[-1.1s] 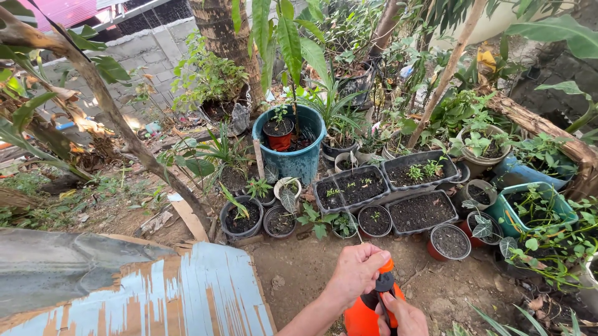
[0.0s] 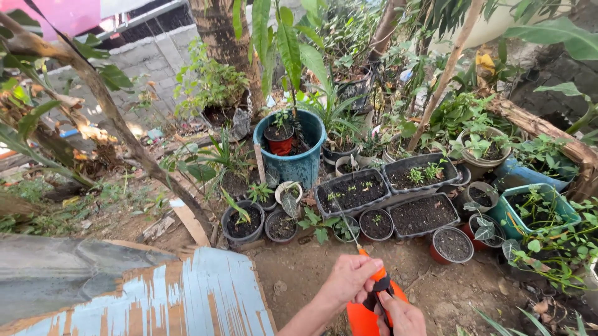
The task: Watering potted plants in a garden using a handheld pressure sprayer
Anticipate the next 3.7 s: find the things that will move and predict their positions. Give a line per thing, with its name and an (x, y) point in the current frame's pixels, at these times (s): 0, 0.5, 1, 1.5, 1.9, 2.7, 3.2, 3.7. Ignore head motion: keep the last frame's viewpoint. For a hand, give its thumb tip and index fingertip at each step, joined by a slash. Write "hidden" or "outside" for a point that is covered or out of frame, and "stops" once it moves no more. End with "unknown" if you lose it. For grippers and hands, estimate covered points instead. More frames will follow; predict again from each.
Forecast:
orange handheld pressure sprayer: (374, 304) (370, 298) (366, 284) (361, 280) (369, 273) (357, 255) (371, 260) (365, 263)
left hand: (380, 261)/(371, 279) (388, 249)/(380, 268) (304, 220)/(312, 222) (352, 240)/(363, 248) (342, 266)/(357, 288) (333, 236)/(337, 251) (341, 227)/(344, 227) (364, 213)/(363, 220)
right hand: (382, 291)/(375, 316) (382, 289)/(373, 309) (390, 274)/(379, 292) (390, 267)/(378, 285) (394, 251)/(382, 268) (380, 242)/(372, 261) (388, 248)/(383, 267) (385, 254)/(378, 272)

